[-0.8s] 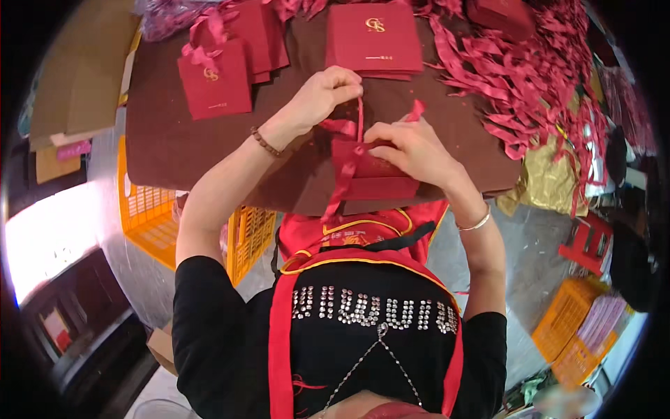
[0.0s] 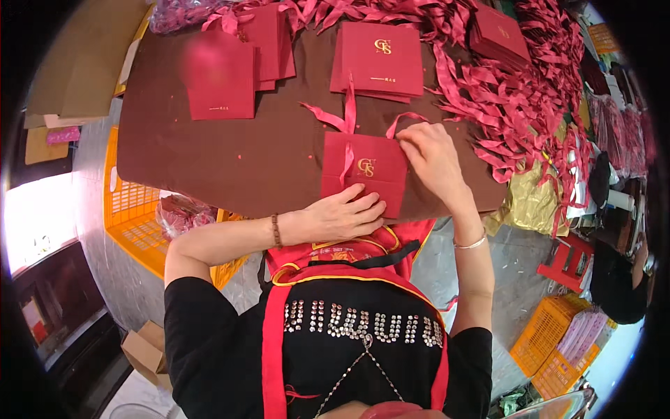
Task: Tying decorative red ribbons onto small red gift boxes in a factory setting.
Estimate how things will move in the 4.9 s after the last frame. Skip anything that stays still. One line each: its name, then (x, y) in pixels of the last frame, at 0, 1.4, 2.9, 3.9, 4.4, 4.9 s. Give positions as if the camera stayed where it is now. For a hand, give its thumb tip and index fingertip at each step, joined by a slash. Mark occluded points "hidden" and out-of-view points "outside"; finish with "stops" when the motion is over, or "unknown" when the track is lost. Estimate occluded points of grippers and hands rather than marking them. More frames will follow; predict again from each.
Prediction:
small red gift bag with gold logo: (363, 175) (360, 185) (362, 173) (379, 185) (376, 185) (378, 175)
red satin ribbon: (349, 152) (352, 138) (362, 117) (360, 167) (350, 165) (369, 155)
left hand: (361, 228)/(379, 219) (370, 158)/(370, 155) (381, 153)/(383, 148) (381, 142)/(383, 147) (373, 137)/(374, 144) (382, 130)/(383, 133)
right hand: (406, 143)/(404, 134) (392, 161)/(392, 155) (393, 153)/(396, 141) (395, 156)/(394, 139) (383, 160)/(386, 142) (388, 144)/(390, 135)

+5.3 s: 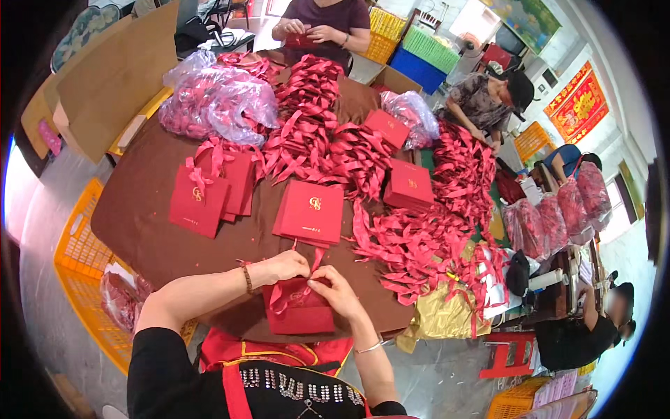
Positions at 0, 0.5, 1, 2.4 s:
small red gift bag with gold logo: (299, 307) (301, 301) (306, 306) (325, 253)
red satin ribbon: (294, 291) (318, 258) (309, 279) (341, 231)
left hand: (307, 275)/(307, 279) (311, 216)/(311, 221) (303, 223)/(296, 245) (300, 249)/(310, 237)
right hand: (311, 284)/(312, 279) (322, 276)/(322, 276) (326, 277)/(325, 276) (354, 237)/(365, 222)

